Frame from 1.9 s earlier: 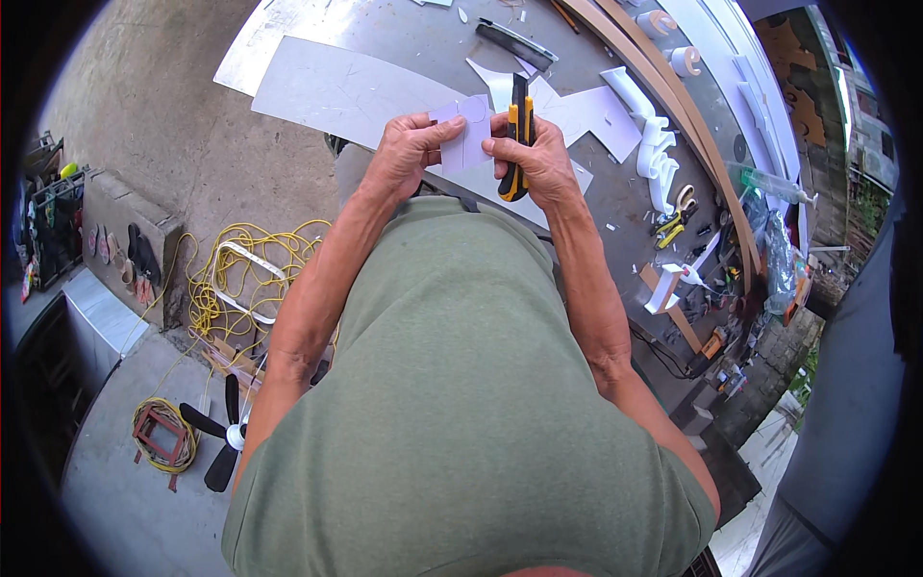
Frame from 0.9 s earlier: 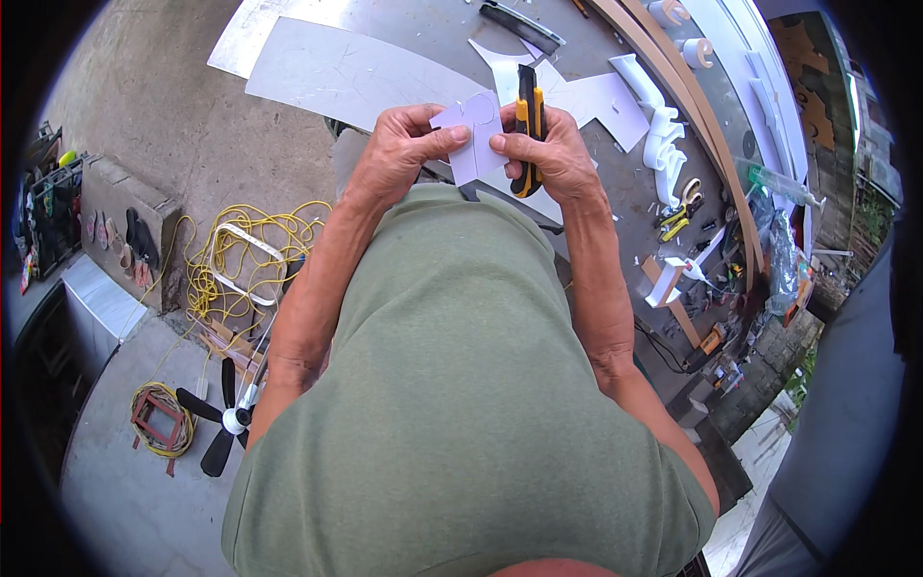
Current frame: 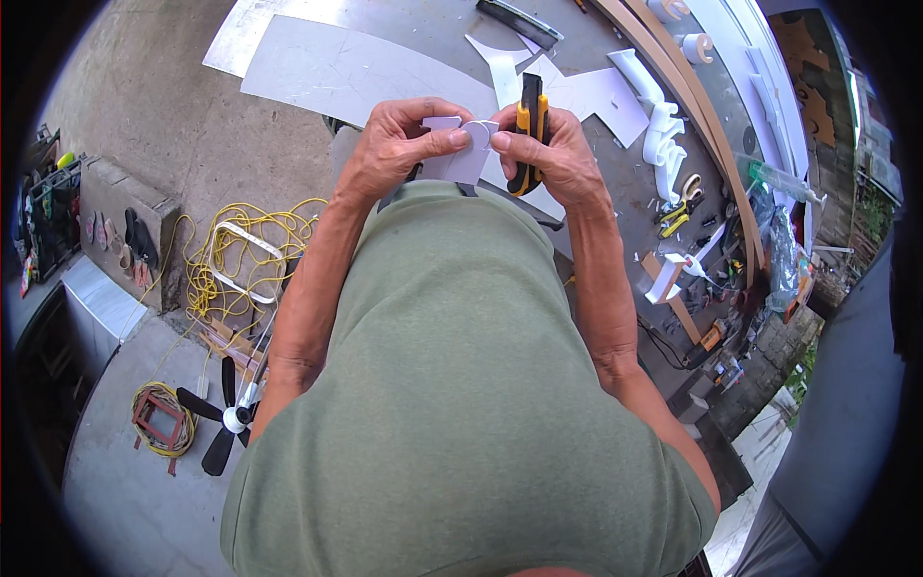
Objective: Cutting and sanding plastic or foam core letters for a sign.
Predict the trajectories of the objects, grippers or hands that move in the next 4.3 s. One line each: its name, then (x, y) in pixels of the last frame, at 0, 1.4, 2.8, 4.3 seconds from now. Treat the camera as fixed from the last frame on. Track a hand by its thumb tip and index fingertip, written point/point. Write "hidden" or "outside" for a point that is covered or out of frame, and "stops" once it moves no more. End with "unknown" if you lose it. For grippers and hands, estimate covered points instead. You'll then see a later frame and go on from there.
small white foam letter r: (450, 150) (449, 155) (455, 139) (424, 130)
yellow and black utility knife: (529, 133) (515, 137) (560, 124) (445, 122)
small white foam offcut: (480, 150) (482, 154) (528, 130) (523, 120)
left hand: (465, 142)/(471, 128) (453, 116)/(464, 120) (442, 112)/(449, 111) (405, 142)/(413, 117)
right hand: (495, 143)/(493, 134) (481, 141)/(483, 131) (525, 112)/(542, 122) (448, 134)/(450, 119)

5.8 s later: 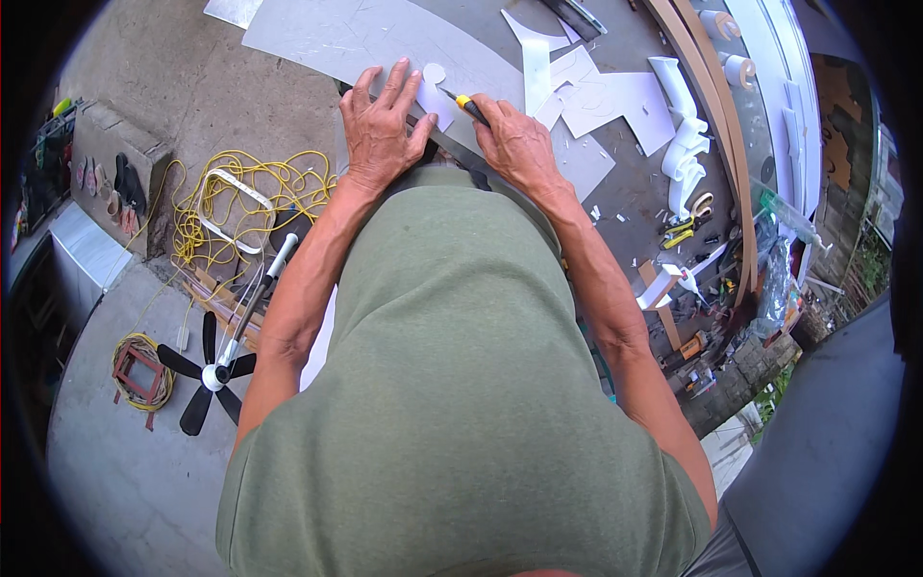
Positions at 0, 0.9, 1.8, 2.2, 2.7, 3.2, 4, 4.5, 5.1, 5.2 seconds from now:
small white foam letter r: (434, 98) (432, 125) (434, 120) (437, 128) (430, 125) (429, 122) (425, 122) (425, 127) (435, 121) (448, 131)
yellow and black utility knife: (475, 111) (510, 127) (497, 147) (494, 161) (492, 161) (487, 153) (494, 156) (495, 149) (543, 152) (555, 148)
left hand: (430, 120)/(415, 73) (421, 137)/(439, 119) (410, 110)/(418, 101) (421, 119)/(424, 109) (419, 118)/(420, 105) (412, 119)/(420, 107) (423, 117)/(422, 105) (430, 119)/(426, 110) (422, 110)/(428, 107) (433, 113)/(441, 115)
right hand: (479, 127)/(480, 105) (506, 121)/(505, 111) (479, 169)/(501, 102) (477, 181)/(495, 112) (481, 181)/(495, 115) (477, 174)/(488, 114) (506, 154)/(487, 136) (492, 152)/(487, 137) (517, 151)/(518, 140) (530, 137)/(527, 132)

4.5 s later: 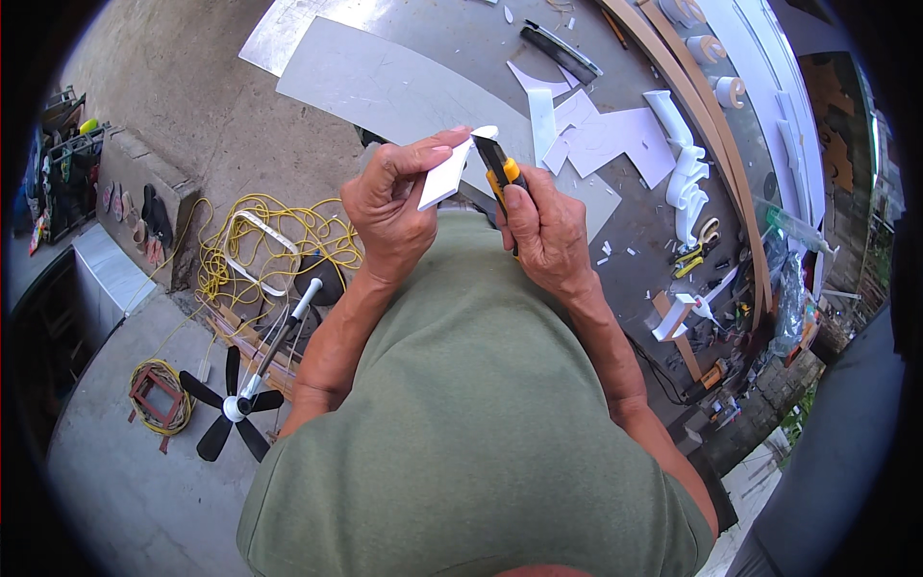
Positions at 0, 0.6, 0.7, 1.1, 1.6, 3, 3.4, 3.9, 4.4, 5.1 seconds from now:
small white foam letter r: (446, 170) (454, 165) (465, 174) (489, 185) (488, 164) (430, 123) (413, 107) stops
yellow and black utility knife: (506, 189) (548, 189) (558, 184) (556, 164) (564, 160) (539, 166) (492, 150) (471, 134) stops
left hand: (449, 164)/(446, 155) (442, 155)/(448, 153) (452, 159)/(459, 159) (469, 175)/(487, 170) (491, 169)/(487, 130) (432, 118)/(422, 105) (427, 108)/(390, 97) (434, 112)/(395, 84) unknown
right hand: (504, 191)/(499, 178) (525, 188)/(526, 179) (535, 175)/(534, 172) (527, 159)/(527, 143) (521, 158)/(535, 136) (524, 146)/(523, 149) (484, 157)/(498, 151) (469, 147)/(481, 139) stops

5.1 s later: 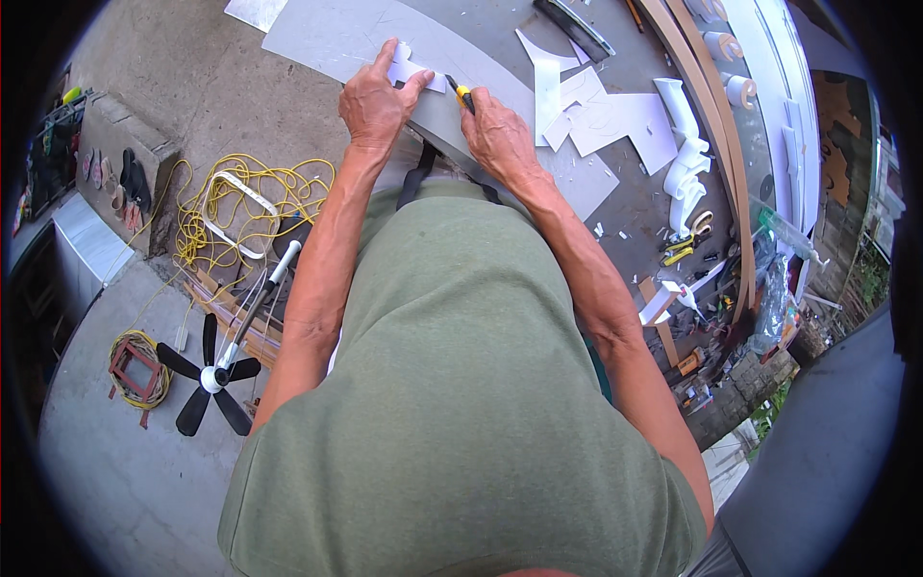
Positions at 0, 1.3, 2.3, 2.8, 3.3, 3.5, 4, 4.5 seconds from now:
small white foam letter r: (411, 71) (413, 82) (442, 101) stops
yellow and black utility knife: (467, 100) (505, 128) (475, 102) stops
left hand: (431, 77)/(395, 43) (423, 90)/(404, 54) (451, 113)/(437, 83) unknown
right hand: (464, 112)/(477, 107) (497, 137)/(510, 141) (470, 113)/(486, 111) stops

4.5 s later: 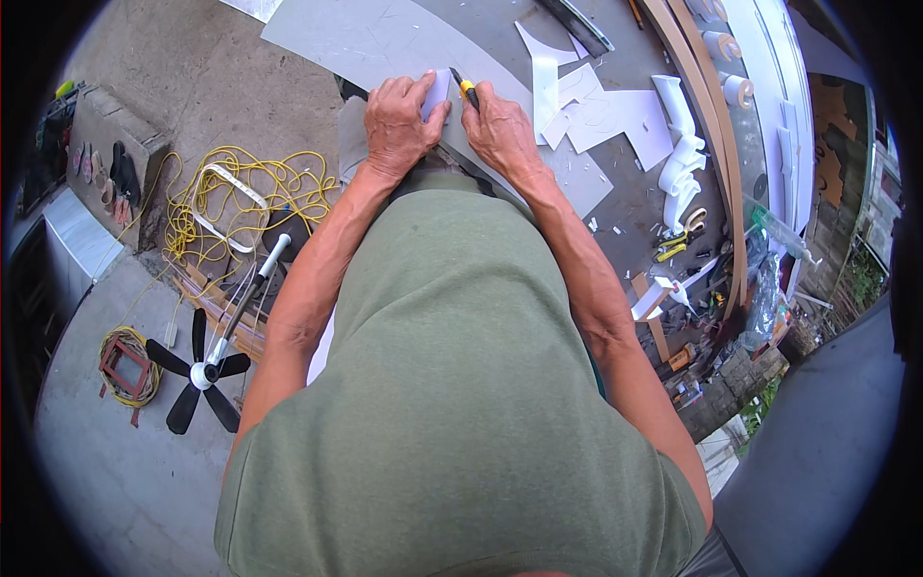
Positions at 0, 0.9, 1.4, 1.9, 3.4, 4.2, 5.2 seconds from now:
small white foam letter r: (437, 92) (439, 92) (442, 88) (492, 69) (459, 67) (541, 87) (555, 109)
yellow and black utility knife: (470, 95) (470, 101) (546, 154) (586, 161) (653, 204) stops
dark gray sanding stick: (575, 22) (575, 22) (575, 22) (575, 22) (569, 94) (604, 48) (617, 86)
left hand: (445, 106)/(434, 75) (446, 107)/(436, 76) (433, 100)/(445, 72) (455, 112)/(453, 79) (471, 73)/(454, 48) (556, 55)/(549, 40) (582, 55)/(567, 57)
right hand: (467, 107)/(482, 104) (467, 114)/(481, 112) (536, 161)/(546, 157) (596, 174)/(605, 162) (559, 114)/(561, 74) (581, 78)/(610, 26) (591, 123)/(623, 67)

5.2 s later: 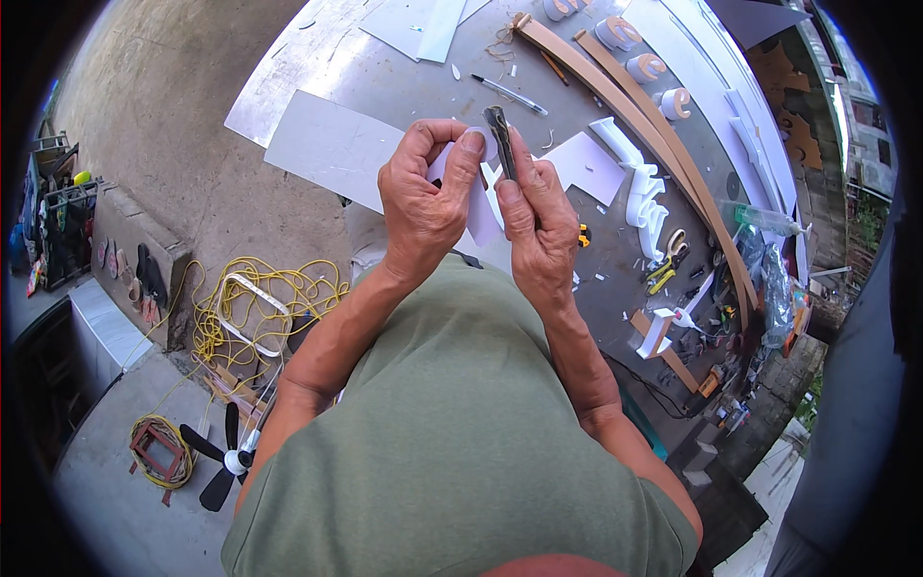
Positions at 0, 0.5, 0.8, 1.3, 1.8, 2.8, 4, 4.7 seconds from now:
small white foam letter r: (475, 185) (483, 178) (488, 180) (477, 179) (469, 185) (466, 215) (462, 216) (480, 194)
dark gray sanding stick: (503, 151) (503, 147) (510, 146) (500, 153) (532, 184) (507, 166) (497, 173) (511, 157)
left hand: (476, 137)/(471, 141) (485, 133)/(474, 133) (489, 133)/(482, 136) (480, 129)/(474, 132) (472, 136)/(477, 140) (505, 169)/(499, 164) (487, 170)/(483, 191) (482, 160)/(485, 151)
right hand: (504, 187)/(514, 132) (503, 176)/(512, 126) (505, 180)/(517, 129) (505, 189)/(512, 136) (546, 178)/(527, 147) (507, 194)/(518, 153) (507, 222)/(512, 164) (516, 197)/(520, 141)

